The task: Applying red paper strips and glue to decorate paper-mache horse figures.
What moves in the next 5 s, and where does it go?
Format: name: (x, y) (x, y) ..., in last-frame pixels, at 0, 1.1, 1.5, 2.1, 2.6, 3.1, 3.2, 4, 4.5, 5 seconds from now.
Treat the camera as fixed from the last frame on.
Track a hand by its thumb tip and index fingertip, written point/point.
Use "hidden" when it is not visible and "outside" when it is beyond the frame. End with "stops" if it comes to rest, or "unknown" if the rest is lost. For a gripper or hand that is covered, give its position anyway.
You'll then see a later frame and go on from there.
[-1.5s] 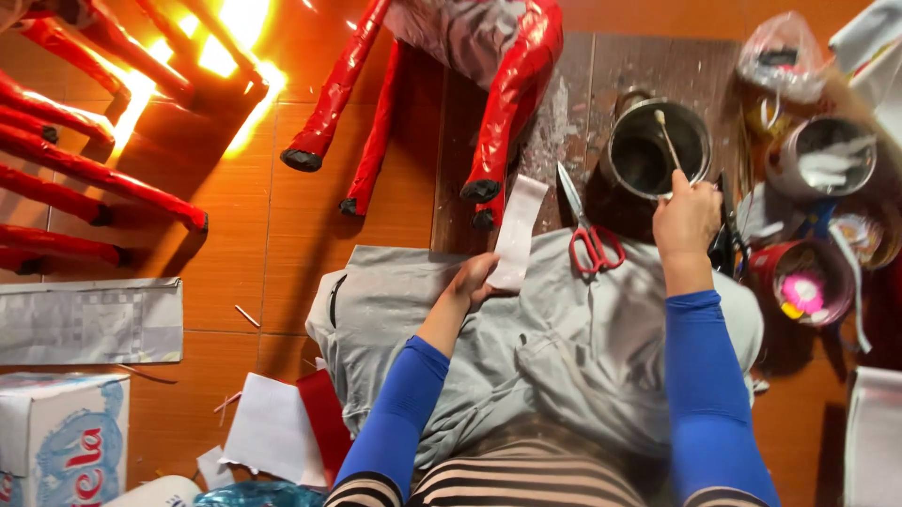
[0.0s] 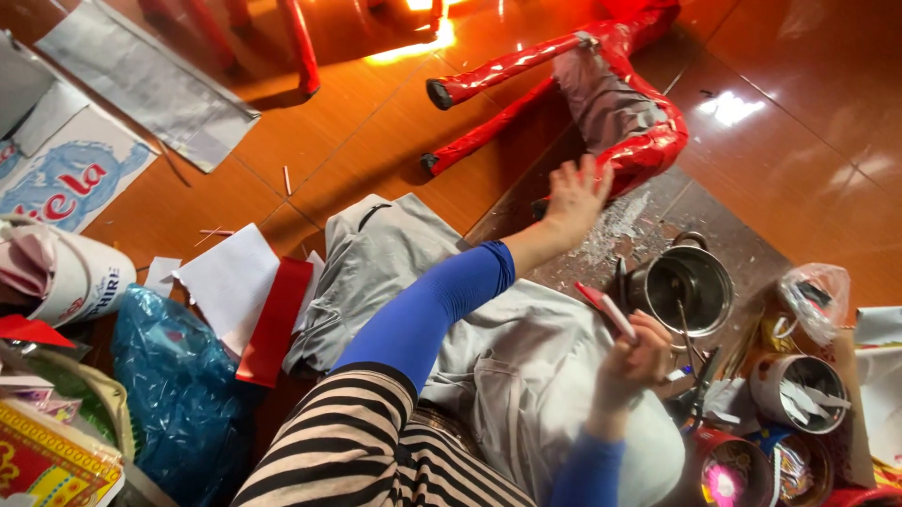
red paper-mache horse: (624, 101) (653, 93) (641, 105) (652, 96) (649, 99) (642, 109) (652, 102) (638, 113) stops
red paper strip with white back: (617, 315) (580, 305) (620, 181) (634, 149) (628, 156) (615, 165) (630, 157) (594, 181) (630, 159) (625, 147)
left hand: (603, 211)/(616, 165) (551, 239)/(537, 188) (538, 242)/(528, 197) (638, 126)/(668, 81) (635, 135)/(660, 72) (626, 151)/(648, 66) (626, 155)/(635, 56) (608, 152)/(590, 68) stops
right hand: (637, 336)/(635, 333) (612, 301)/(616, 295) (685, 115)/(680, 128) (688, 91)/(693, 108) (687, 102)/(703, 97) (646, 148)/(709, 102) (645, 170)/(714, 135) (576, 243)/(582, 239) (619, 190)/(634, 163) (593, 178)/(614, 163)

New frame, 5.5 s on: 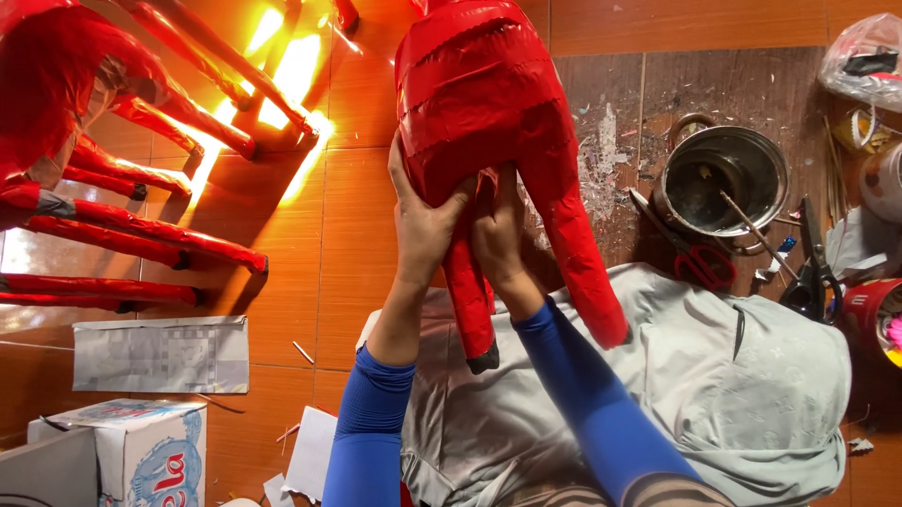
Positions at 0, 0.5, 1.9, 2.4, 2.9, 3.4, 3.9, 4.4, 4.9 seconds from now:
red paper-mache horse: (482, 110) (478, 110) (475, 113) (472, 112) (469, 106) (470, 110) (467, 99) (460, 107) (459, 107)
red paper strip with white back: (488, 155) (484, 155) (483, 157) (480, 157) (477, 150) (484, 148) (483, 137) (448, 167) (448, 167)
left hand: (470, 187)/(399, 133) (466, 182)/(394, 133) (460, 190)/(394, 141) (459, 190)/(390, 143) (453, 192)/(384, 143) (455, 192)/(383, 144) (455, 187)/(373, 142) (450, 174)/(420, 118) (448, 177)/(392, 106)
right hand: (481, 187)/(498, 148) (484, 163)/(494, 152) (492, 167)/(492, 164) (491, 165)/(496, 155) (493, 142)/(490, 125) (494, 148)/(491, 133) (499, 151)/(498, 138) (499, 161)/(481, 124) (489, 162)/(463, 78)

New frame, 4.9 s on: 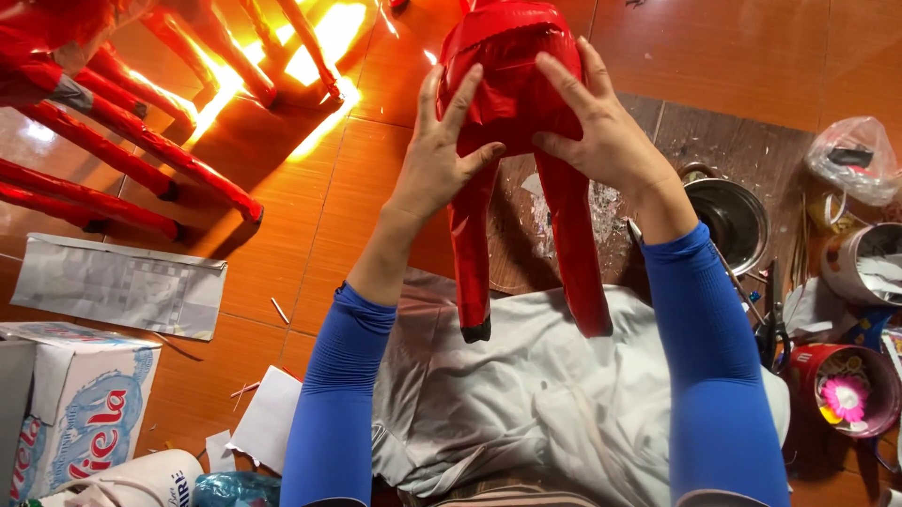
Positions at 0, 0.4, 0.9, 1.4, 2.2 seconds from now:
red paper-mache horse: (512, 93) (526, 101) (617, 101) (587, 123) (564, 101)
left hand: (502, 149)/(472, 67) (488, 254)/(481, 225) (481, 238)/(459, 224) (465, 235)/(450, 228) (454, 222)/(413, 190)
right hand: (543, 145)/(543, 59) (531, 275)/(500, 274) (576, 373)/(555, 302) (581, 238)/(588, 228) (562, 270)/(574, 256)

